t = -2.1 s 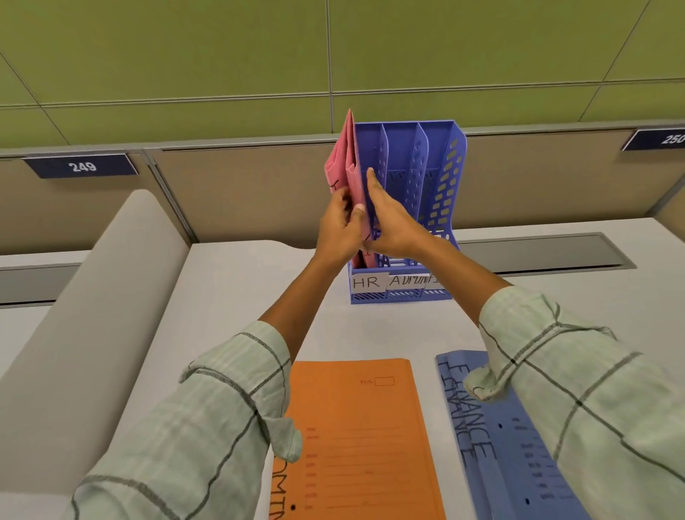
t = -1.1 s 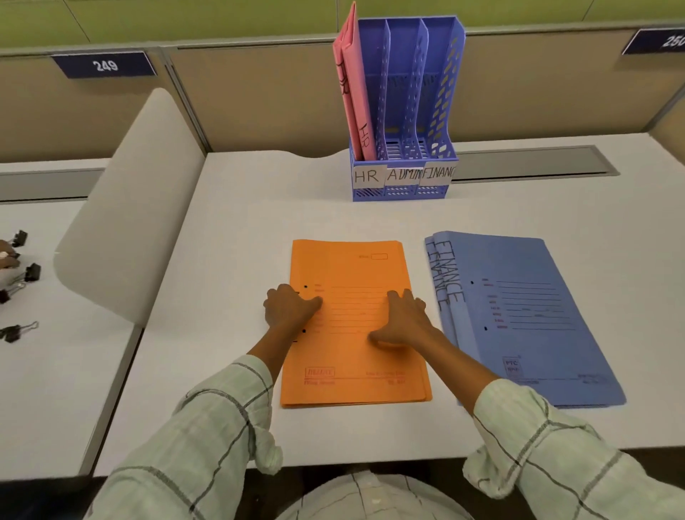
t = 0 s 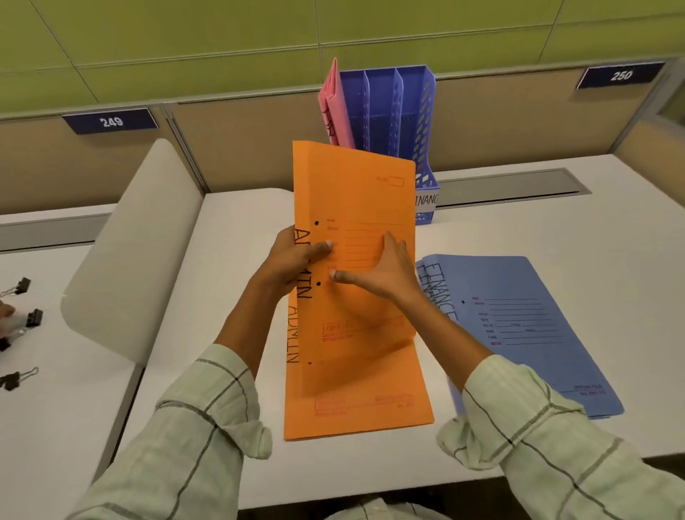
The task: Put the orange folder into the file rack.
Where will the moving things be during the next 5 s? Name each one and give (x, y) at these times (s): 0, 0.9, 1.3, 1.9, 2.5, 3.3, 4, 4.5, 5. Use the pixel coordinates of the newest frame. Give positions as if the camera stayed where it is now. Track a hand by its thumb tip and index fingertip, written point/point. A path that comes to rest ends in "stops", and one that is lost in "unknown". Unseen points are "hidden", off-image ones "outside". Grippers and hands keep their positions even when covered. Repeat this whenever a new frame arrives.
orange ADMIN folder: (355, 252) (395, 55) (391, 78) (384, 95) (395, 133) stops
orange ADMIN folder: (359, 386) (359, 386) (359, 386) (359, 386) (359, 386) (354, 342) (365, 214) (396, 99) (388, 89)
left hand: (333, 242)/(326, 229) (409, 100)/(401, 69) (400, 114)/(388, 96) (381, 126)/(375, 122) (325, 270)/(307, 268) (329, 321)/(312, 325) (365, 202)/(367, 197) (410, 118)/(408, 89) (403, 101)/(394, 69)
right hand: (331, 273)/(379, 234) (383, 127)/(393, 61) (379, 143)/(391, 77) (367, 167)/(381, 115) (373, 289)/(385, 247) (347, 353)/(383, 303) (348, 234)/(381, 195) (395, 153)/(397, 68) (395, 128)/(400, 50)

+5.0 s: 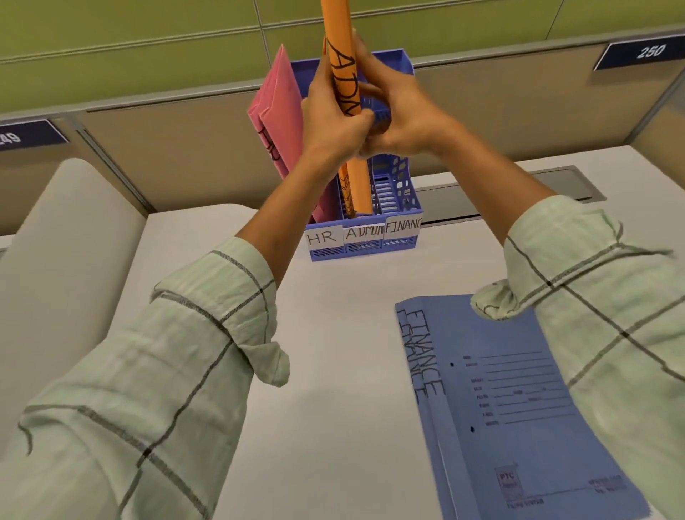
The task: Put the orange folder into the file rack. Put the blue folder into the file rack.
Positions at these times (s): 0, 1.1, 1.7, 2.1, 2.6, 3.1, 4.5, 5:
orange ADMIN folder: (346, 97) (328, 129) stops
blue FINANCE folder: (514, 405) (514, 405) (516, 424) (523, 427) (514, 428) (515, 419) (436, 49) (420, 37)
left hand: (362, 120)/(348, 71) (376, 242)/(359, 237) (440, 376)/(418, 364) (457, 386)/(417, 367) (460, 385)/(426, 370) (475, 376)/(460, 346) (443, 97)/(430, 32) (422, 79)/(414, 21)
right hand: (354, 156)/(355, 42) (381, 267)/(399, 206) (481, 402)/(522, 352) (484, 423)/(540, 378) (468, 433)/(520, 377) (464, 410)/(510, 354) (403, 162)/(440, 18) (397, 155)/(424, 18)

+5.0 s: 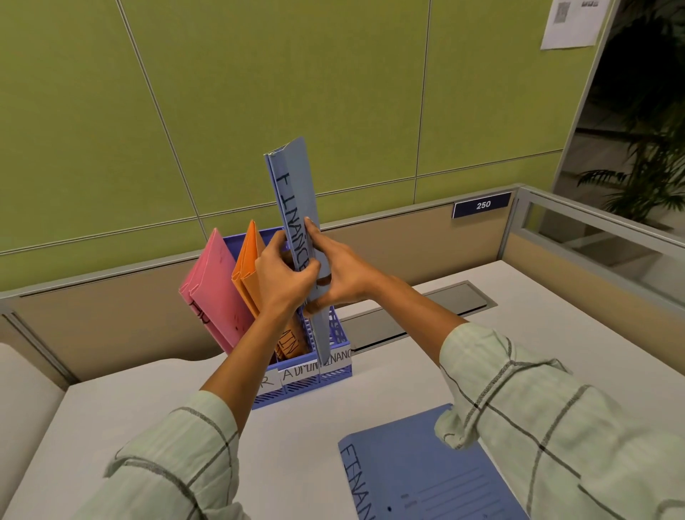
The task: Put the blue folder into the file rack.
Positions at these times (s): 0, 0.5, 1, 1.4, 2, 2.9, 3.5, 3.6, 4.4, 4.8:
blue FINANCE folder: (302, 241) (284, 235) (300, 242) (291, 241) (296, 242) (303, 279) (308, 289) stops
blue FINANCE folder: (423, 477) (423, 477) (423, 477) (423, 477) (423, 477) (423, 477) (423, 477) (423, 477) (434, 514) (418, 445)
left hand: (314, 259)/(301, 226) (298, 240)/(285, 227) (307, 268)/(296, 254) (300, 269)/(289, 258) (307, 266)/(295, 253) (318, 302)/(297, 300) (382, 451)/(342, 437) (395, 488)/(347, 464) outside (396, 484)/(376, 462)
right hand: (305, 313)/(310, 220) (299, 307)/(292, 217) (304, 305)/(304, 249) (300, 311)/(302, 249) (304, 304)/(309, 245) (309, 333)/(320, 286) (393, 465)/(420, 399) (418, 503)/(447, 431) outside/(498, 512) outside/(428, 475)

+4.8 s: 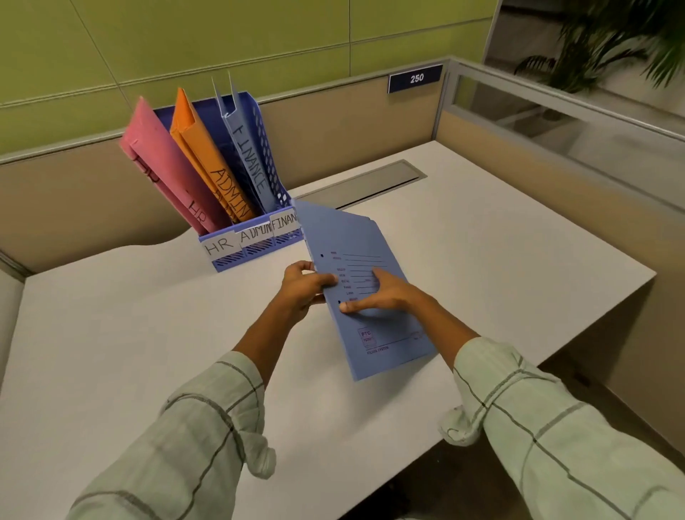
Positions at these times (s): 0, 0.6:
blue FINANCE folder: (362, 287) (272, 110)
left hand: (337, 279)/(322, 271) (285, 122)/(268, 93)
right hand: (342, 308)/(362, 279) (288, 158)/(260, 89)

